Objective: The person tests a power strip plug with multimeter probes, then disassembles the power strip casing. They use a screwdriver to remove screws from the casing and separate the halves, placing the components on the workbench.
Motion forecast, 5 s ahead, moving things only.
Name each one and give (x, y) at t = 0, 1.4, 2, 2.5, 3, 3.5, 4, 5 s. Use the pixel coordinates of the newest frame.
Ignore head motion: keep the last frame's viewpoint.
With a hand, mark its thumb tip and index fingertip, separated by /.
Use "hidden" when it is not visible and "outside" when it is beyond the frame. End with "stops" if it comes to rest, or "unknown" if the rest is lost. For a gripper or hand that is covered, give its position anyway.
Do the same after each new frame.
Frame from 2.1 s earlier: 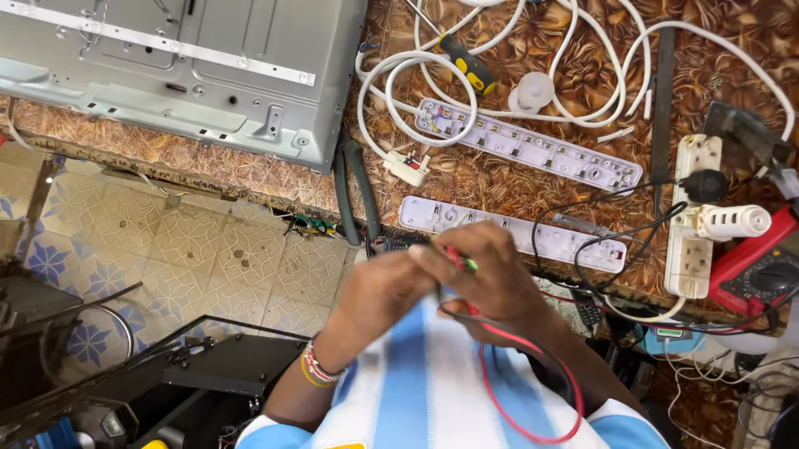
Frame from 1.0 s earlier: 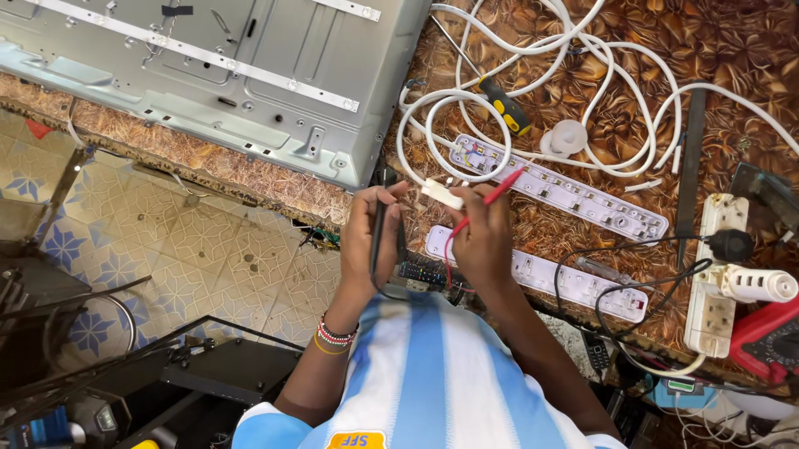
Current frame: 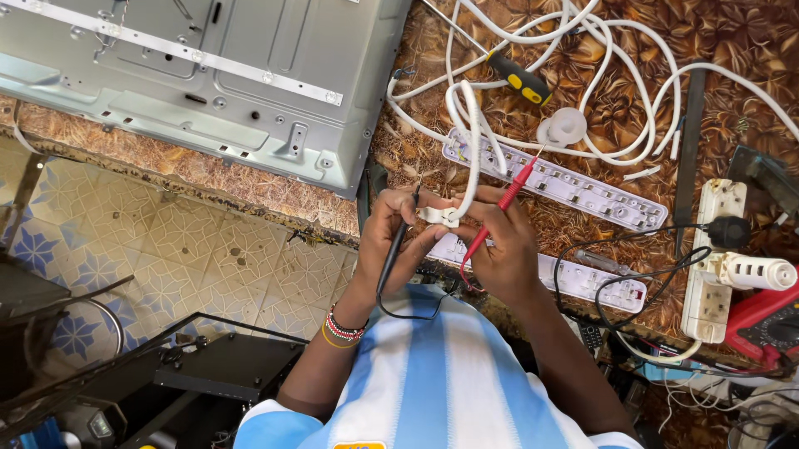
white three-pin plug with cord: (438, 216) (440, 202) (443, 200) (450, 201) (452, 194) (449, 189) (451, 194) (455, 195)
black multimeter probe: (396, 244) (407, 238) (399, 234) (409, 236) (413, 228) (401, 227) (404, 239) (418, 238)
left hand: (446, 227)/(414, 224) (447, 222)/(421, 222) (442, 216)/(417, 216) (443, 216)/(420, 212) (447, 213)/(426, 211) (436, 202)/(417, 201) (449, 207)/(423, 215) (454, 213)/(436, 214)
right hand: (454, 226)/(455, 206) (455, 213)/(463, 209) (447, 225)/(461, 199) (453, 227)/(464, 205) (455, 220)/(463, 201) (445, 211)/(459, 189) (455, 214)/(465, 193) (460, 220)/(467, 200)

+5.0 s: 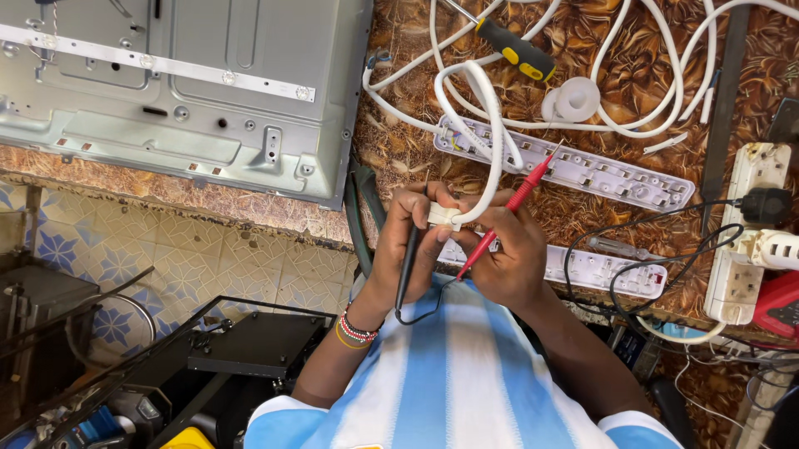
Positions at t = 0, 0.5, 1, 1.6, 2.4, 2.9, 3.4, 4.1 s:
white three-pin plug with cord: (443, 217) (446, 217) (446, 227) (456, 227) (424, 192) (428, 192) stops
red multimeter probe: (516, 201) (518, 201) (505, 235) (526, 219) (459, 187) (505, 214) (548, 207) (513, 165)
black multimeter probe: (408, 259) (405, 259) (405, 264) (414, 270) (376, 268) (395, 248) stops
left hand: (446, 229)/(426, 229) (450, 230)/(426, 232) (444, 237)/(426, 242) (456, 235)/(434, 242) (395, 230)/(377, 210) (422, 217)/(413, 201) (427, 226)/(421, 211) (432, 221)/(425, 208)
right hand: (454, 231)/(460, 209) (455, 230)/(464, 210) (460, 241)/(467, 212) (462, 237)/(473, 216) (407, 206)/(420, 188) (492, 233)/(473, 189) (553, 222)/(536, 168) (494, 156)/(502, 147)

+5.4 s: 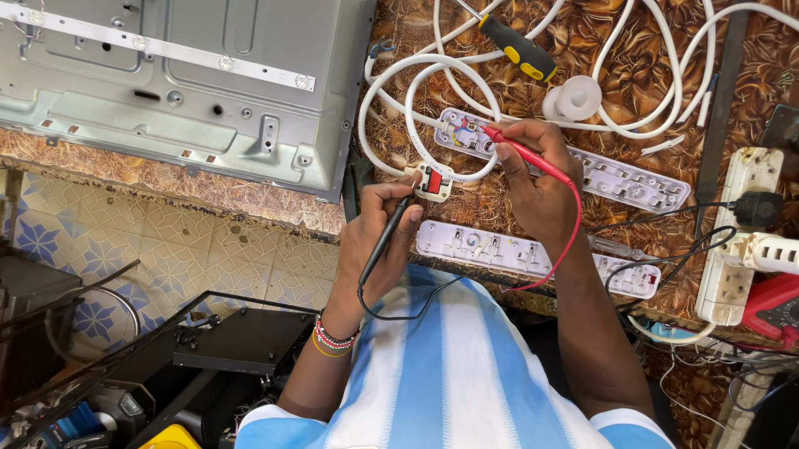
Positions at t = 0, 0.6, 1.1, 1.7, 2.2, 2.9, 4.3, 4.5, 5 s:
red multimeter probe: (522, 151) (520, 144) (517, 138) (522, 141) (474, 246) (513, 224) (458, 254) (458, 255) (554, 186)
black multimeter probe: (386, 237) (390, 239) (392, 236) (393, 235) (394, 239) (400, 240) stops
left hand: (417, 202)/(406, 196) (430, 214)/(423, 201) (431, 213)/(425, 202) (431, 211)/(424, 200) (434, 215)/(424, 198) (436, 218)/(425, 205) (428, 211)/(418, 200) (435, 208)/(423, 195) (430, 203)/(423, 191)
right hand: (502, 145)/(507, 135) (500, 137)/(503, 130) (492, 128)/(497, 126) (495, 133)/(495, 133) (448, 239)/(440, 218) (500, 215)/(488, 207) (446, 231)/(437, 221) (447, 232)/(437, 221) (550, 179)/(535, 167)

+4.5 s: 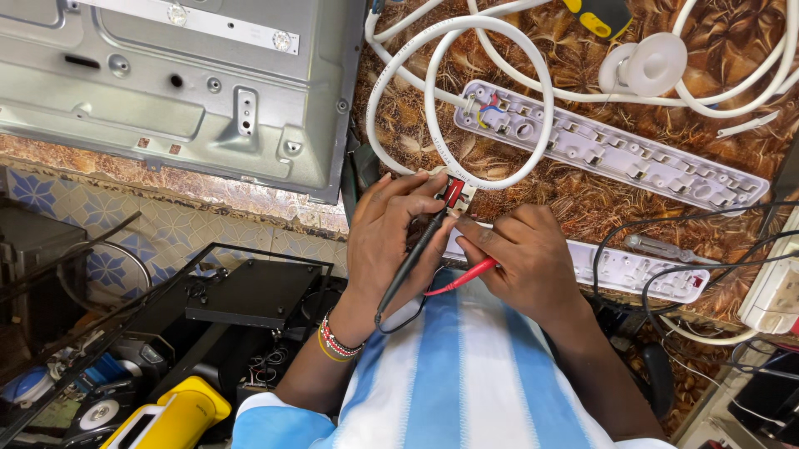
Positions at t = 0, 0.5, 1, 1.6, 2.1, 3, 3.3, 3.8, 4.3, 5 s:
white three-pin plug with cord: (454, 193) (457, 195) (456, 199) (456, 199) (457, 200) (456, 200) (456, 200) (463, 205) stops
red multimeter probe: (477, 268) (614, 211) (571, 175) (562, 169) (565, 148) (562, 130) (564, 130) (590, 142) (612, 156) (580, 148)
left hand: (453, 220)/(438, 206) (447, 214)/(438, 200) (453, 218)/(439, 206) (453, 218)/(440, 206) (454, 218)/(440, 207) (446, 221)/(437, 208) (447, 224)/(435, 210) (444, 244)/(432, 234) (453, 239)/(444, 238) (453, 238)/(444, 238)
right hand: (465, 239)/(454, 226) (614, 209)/(587, 177) (552, 144)/(544, 145) (537, 147)/(533, 132) (533, 118)/(530, 117) (524, 102)/(529, 118) (527, 103)/(530, 115) (551, 114)/(547, 116) (577, 128)/(563, 132) (540, 125)/(538, 136)

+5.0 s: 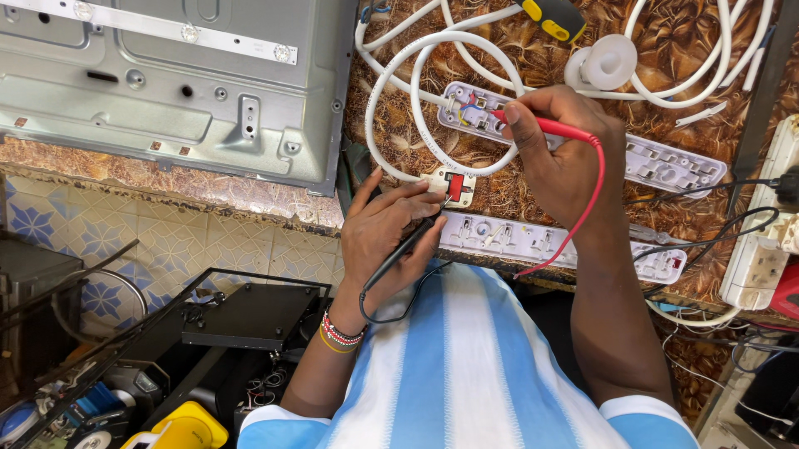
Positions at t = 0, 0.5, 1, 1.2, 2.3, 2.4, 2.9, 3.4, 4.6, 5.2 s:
white three-pin plug with cord: (453, 188) (453, 188) (453, 188) (453, 188) (453, 188) (453, 188) (453, 188) (452, 186) (463, 216) (569, 215)
red multimeter probe: (547, 126) (546, 127) (547, 126) (548, 125) (564, 192) (533, 245) (499, 211) (510, 218) (429, 318) (358, 348)
black multimeter probe: (403, 247) (403, 247) (403, 248) (404, 248) (402, 249) (402, 249) (404, 250) (418, 253) (371, 356) (333, 386)
left hand: (441, 217)/(433, 217) (441, 217)/(432, 218) (440, 216)/(432, 218) (440, 217)/(430, 218) (442, 216)/(434, 215) (444, 217)/(437, 212) (449, 219)/(441, 213) (467, 230)/(462, 216) (397, 353)/(424, 294) (382, 335)/(367, 347)
right hand: (510, 106)/(512, 120) (511, 105)/(513, 118) (512, 105)/(512, 117) (512, 104)/(512, 119) (522, 168)/(522, 159) (508, 232)/(507, 212) (463, 208)/(481, 180) (477, 221)/(483, 184) (447, 359)/(411, 336) (429, 196)/(416, 173)

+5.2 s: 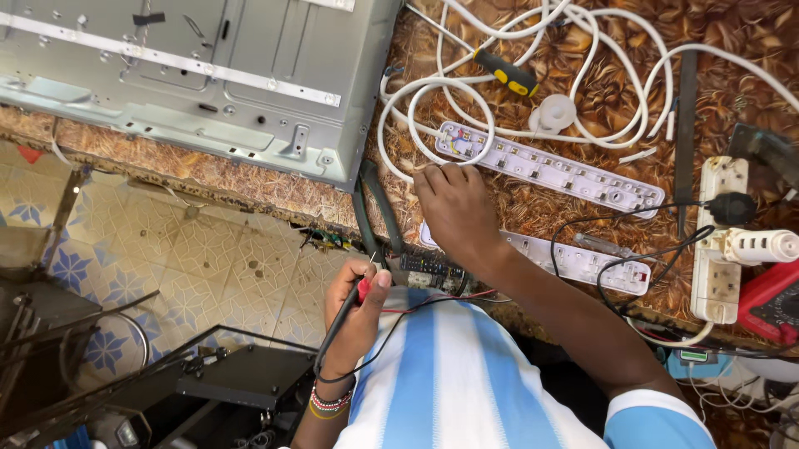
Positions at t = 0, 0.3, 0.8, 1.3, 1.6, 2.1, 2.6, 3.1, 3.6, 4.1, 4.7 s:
white three-pin plug with cord: (505, 144) (554, 115) outside outside outside outside (753, 286) (734, 288) (724, 281) (734, 279) (723, 277)
red multimeter probe: (363, 289) (401, 231) (508, 150) (423, 79) (423, 106) (393, 174) (396, 172) (393, 175) stops
black multimeter probe: (340, 319) (373, 246) (470, 161) (428, 138) (392, 119) (362, 178) stops
left hand: (384, 276)/(371, 295) (420, 215)/(446, 205) (536, 124)/(561, 112) (463, 65)/(471, 74) (454, 102)/(486, 112) (423, 172)/(450, 173) (429, 170)/(456, 164) (427, 172)/(455, 163) (427, 169)/(454, 161) (425, 172)/(453, 163) (421, 172)/(447, 164)
right hand: (428, 192)/(418, 174) (561, 126)/(553, 85) outside unknown

